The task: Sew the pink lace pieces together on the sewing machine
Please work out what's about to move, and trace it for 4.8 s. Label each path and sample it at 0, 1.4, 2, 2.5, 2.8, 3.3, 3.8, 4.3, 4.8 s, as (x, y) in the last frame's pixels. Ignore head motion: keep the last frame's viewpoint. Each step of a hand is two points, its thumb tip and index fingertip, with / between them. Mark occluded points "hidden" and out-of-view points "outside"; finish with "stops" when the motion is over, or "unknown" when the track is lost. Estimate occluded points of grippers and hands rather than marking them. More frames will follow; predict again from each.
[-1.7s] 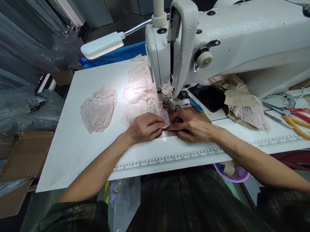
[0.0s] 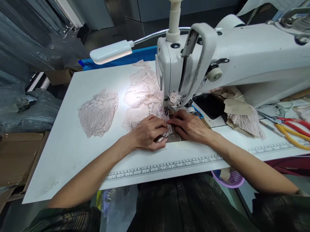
pink lace piece: (145, 121) (148, 117) (150, 118) (149, 117) (149, 118) (147, 119) (145, 117) (143, 114) (143, 111)
left hand: (166, 138)/(168, 134) (165, 125)/(165, 126) (165, 127)/(168, 127) (166, 127)/(167, 128) (167, 128)/(168, 128) (169, 131)/(168, 129) (167, 132)/(167, 125) (166, 130)/(166, 120) (167, 129)/(165, 117)
right hand: (175, 127)/(167, 122) (177, 129)/(167, 125) (178, 132)/(168, 130) (179, 130)/(168, 128) (178, 127)/(167, 123) (178, 127)/(166, 124) (176, 126)/(166, 119) (174, 124)/(166, 117) (179, 118)/(176, 121)

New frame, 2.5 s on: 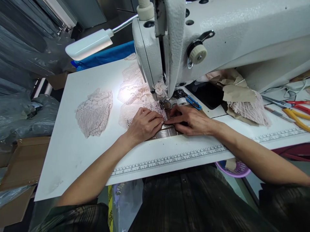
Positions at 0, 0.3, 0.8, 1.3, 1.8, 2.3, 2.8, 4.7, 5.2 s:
pink lace piece: (142, 113) (142, 114) (140, 115) (139, 114) (137, 110) (136, 107) (135, 106) (134, 95) (134, 95)
pink lace piece: (94, 114) (94, 114) (94, 114) (94, 114) (94, 114) (94, 114) (94, 114) (89, 111) (135, 138)
left hand: (162, 122)/(163, 123) (162, 123)/(163, 123) (164, 126)/(164, 123) (163, 127)/(163, 119) (162, 125)/(161, 115) (162, 124)/(161, 112) (160, 120)/(160, 109) (100, 119)/(103, 123) (125, 121)/(126, 117)
right hand: (175, 124)/(164, 123) (174, 121)/(163, 118) (174, 121)/(162, 118) (172, 120)/(162, 113) (170, 118)/(162, 111) (174, 112)/(171, 115) (173, 110)/(179, 113) unknown

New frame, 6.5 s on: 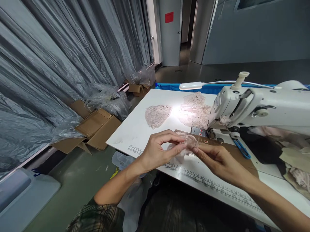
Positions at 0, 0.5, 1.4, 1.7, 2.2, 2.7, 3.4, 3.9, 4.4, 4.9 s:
pink lace piece: (188, 145) (197, 166) (192, 143) (190, 143) (187, 142) (190, 142) (188, 140) stops
left hand: (186, 148)/(187, 145) (192, 143)/(192, 140) (201, 144)/(206, 136) (202, 146)/(207, 140) (205, 159)/(208, 138) (203, 145)/(203, 134) (202, 146)/(201, 147) stops
right hand: (192, 157)/(185, 158) (219, 168)/(217, 175) (212, 142)/(215, 146) (214, 143)/(215, 146) (212, 143)/(214, 143) (216, 148)/(215, 146) (214, 141)/(207, 136) (212, 143)/(204, 135) (215, 146)/(205, 138) (213, 149)/(204, 142)

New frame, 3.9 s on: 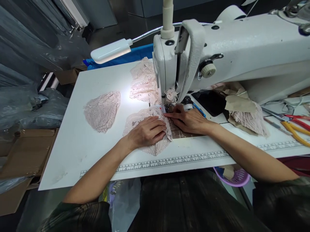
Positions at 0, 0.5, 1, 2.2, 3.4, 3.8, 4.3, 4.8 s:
left hand: (165, 132)/(166, 132) (165, 132)/(167, 132) (164, 131)/(166, 131) (168, 134)/(166, 119) (165, 125)/(166, 115) stops
right hand: (173, 120)/(164, 114) (176, 122)/(166, 118) (176, 126)/(166, 123) (174, 129)/(168, 127) (174, 128)/(167, 126) stops

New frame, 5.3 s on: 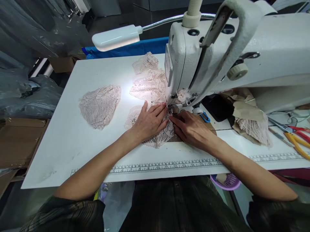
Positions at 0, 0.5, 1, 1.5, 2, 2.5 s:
left hand: (167, 120)/(169, 110) (164, 120)/(166, 109) (168, 133)/(168, 131) (170, 130)/(170, 131) (169, 133)/(169, 133) (170, 138)/(170, 134)
right hand: (176, 126)/(169, 120) (186, 117)/(179, 114) (186, 118)/(181, 122) (179, 123)/(170, 115) (179, 125)/(170, 117) (179, 126)/(169, 121)

